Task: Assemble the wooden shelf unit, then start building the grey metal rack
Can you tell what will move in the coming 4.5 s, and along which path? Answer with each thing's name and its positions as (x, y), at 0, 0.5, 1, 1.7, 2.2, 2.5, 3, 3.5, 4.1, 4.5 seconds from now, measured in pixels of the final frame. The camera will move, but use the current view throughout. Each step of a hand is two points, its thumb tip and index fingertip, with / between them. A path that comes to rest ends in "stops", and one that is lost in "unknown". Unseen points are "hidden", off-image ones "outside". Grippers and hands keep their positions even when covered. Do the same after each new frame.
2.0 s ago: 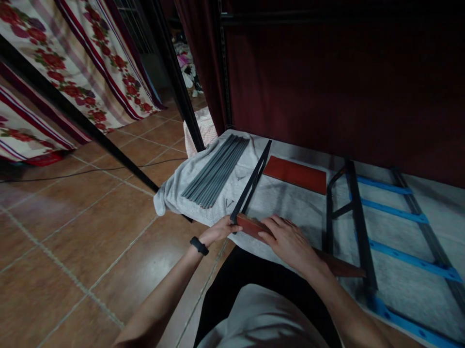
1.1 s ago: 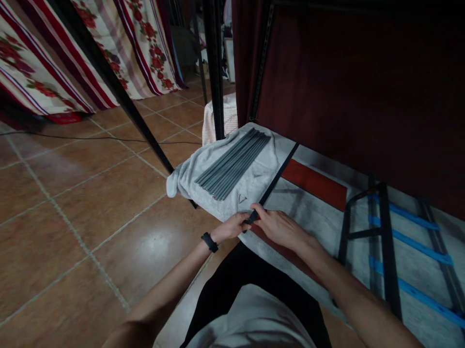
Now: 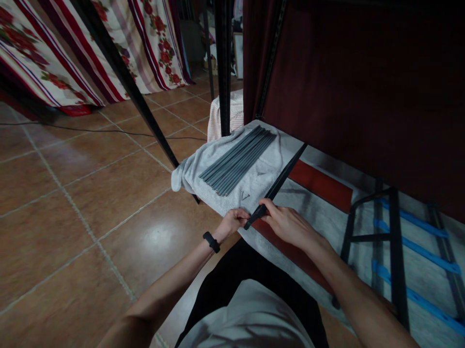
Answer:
small black screw: (242, 195) (242, 195) (242, 195) (241, 192) (243, 194) (244, 195) (250, 202) stops
left hand: (251, 221)/(250, 220) (251, 219)/(249, 221) (248, 219)/(248, 222) (241, 193)/(245, 192) (241, 195)/(244, 193) (244, 195)/(245, 193) (251, 203)/(250, 201) stops
right hand: (266, 216)/(260, 206) (266, 216)/(260, 207) (264, 218)/(258, 207) (261, 218)/(255, 208) (261, 216)/(255, 203) (260, 218)/(257, 195) stops

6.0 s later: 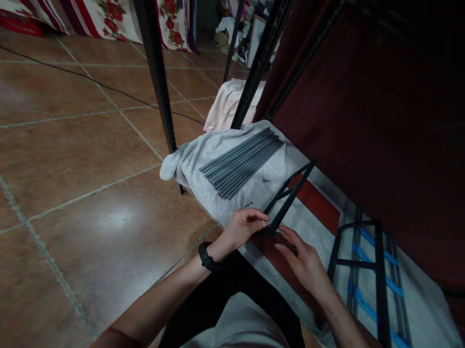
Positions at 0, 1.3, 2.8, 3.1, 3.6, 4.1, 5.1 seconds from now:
long wooden shelf board: (294, 280) (295, 282) (310, 290) (330, 298) (343, 304) (342, 303) (344, 306)
black metal side frame: (289, 196) (290, 197) (296, 197) (301, 198) (307, 202) stops
left hand: (272, 225)/(270, 222) (273, 226)/(272, 225) (271, 228)/(278, 231) (273, 227)/(277, 225) (277, 231)/(272, 225) (280, 230)/(271, 227) (280, 226)/(273, 225)
right hand: (279, 245)/(276, 229) (280, 245)/(277, 229) (280, 244)/(276, 220) (281, 243)/(274, 221) (282, 242)/(274, 222) (283, 244)/(278, 221) (293, 255)/(288, 253)

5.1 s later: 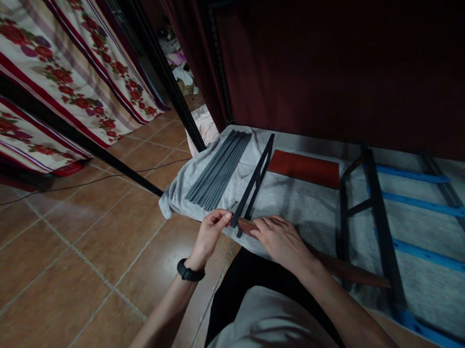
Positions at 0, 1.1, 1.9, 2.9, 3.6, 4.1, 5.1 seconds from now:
long wooden shelf board: (316, 258) (303, 247) (307, 254) (298, 254) stops
black metal side frame: (254, 181) (259, 178) (252, 181) (244, 181) stops

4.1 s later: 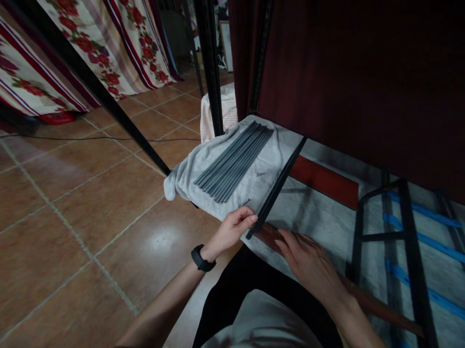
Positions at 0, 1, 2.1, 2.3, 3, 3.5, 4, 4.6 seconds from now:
long wooden shelf board: (336, 280) (337, 281) (306, 275) (313, 281) (317, 283) stops
left hand: (258, 218)/(255, 225) (257, 222)/(258, 227) (248, 231)/(253, 235) stops
right hand: (280, 244)/(276, 240) (280, 244)/(276, 238) (263, 232)/(257, 222) (268, 231)/(260, 219) stops

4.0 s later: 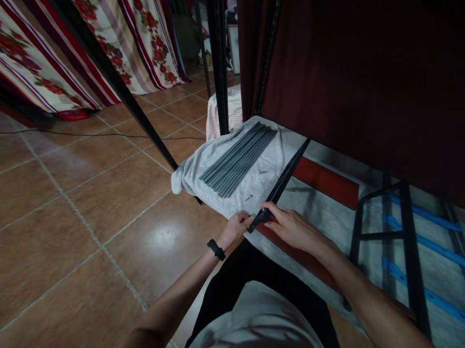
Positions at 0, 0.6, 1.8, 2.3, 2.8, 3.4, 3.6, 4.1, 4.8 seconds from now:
long wooden shelf board: (312, 265) (312, 265) (339, 270) (339, 270) (369, 272) (328, 256) (333, 260) (338, 260) (337, 262)
black metal side frame: (390, 241) (390, 241) (390, 241) (390, 241) (387, 241) (390, 236) (390, 237) (387, 235) (421, 254)
left hand: (254, 220)/(251, 227) (252, 222)/(252, 228) (241, 203)/(246, 202) (248, 196)/(247, 192) (343, 262)/(361, 247) (391, 309)/(419, 317) (396, 310)/(416, 318) (401, 314)/(417, 318) (413, 324)/(427, 327)
right hand: (268, 223)/(260, 213) (267, 223)/(259, 213) (281, 237)/(281, 209) (393, 311)/(387, 285) (380, 310)/(370, 294) (363, 307)/(351, 284) (363, 304)/(353, 292) (358, 297)/(350, 292) (357, 297)/(347, 297)

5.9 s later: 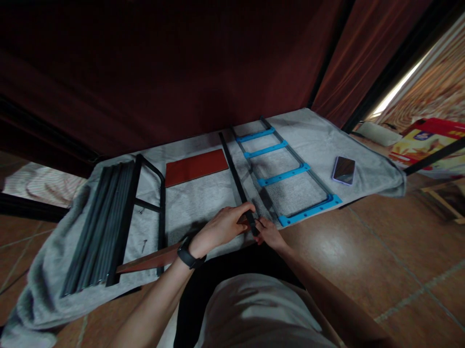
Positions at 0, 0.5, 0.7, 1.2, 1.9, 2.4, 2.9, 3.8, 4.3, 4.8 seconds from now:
long wooden shelf board: (171, 254) (171, 254) (171, 255) (172, 254) (173, 255) (173, 254) (178, 253) (211, 244) (209, 245) (173, 250)
black metal side frame: (140, 206) (140, 206) (140, 206) (140, 206) (140, 206) (140, 206) (140, 206) (140, 206) (123, 221) (113, 213)
black metal side frame: (236, 179) (236, 179) (236, 179) (235, 179) (235, 179) (234, 179) (236, 179) (234, 180) (232, 181) (218, 180)
left hand: (247, 227)/(255, 219) (246, 227)/(255, 218) (246, 228)/(255, 219) (247, 228)/(255, 220) (246, 228)/(255, 219) (246, 228)/(255, 221) (246, 230)/(256, 223) (67, 262)/(74, 260) (128, 255)/(128, 258) unknown
right hand: (255, 223)/(254, 227) (255, 223)/(255, 227) (254, 225)/(255, 226) (254, 225)/(255, 227) (255, 225)/(254, 226) (255, 226)/(251, 226) (259, 227)/(255, 228) (265, 221)/(262, 213) (262, 211)/(262, 207) (241, 236)/(233, 228)

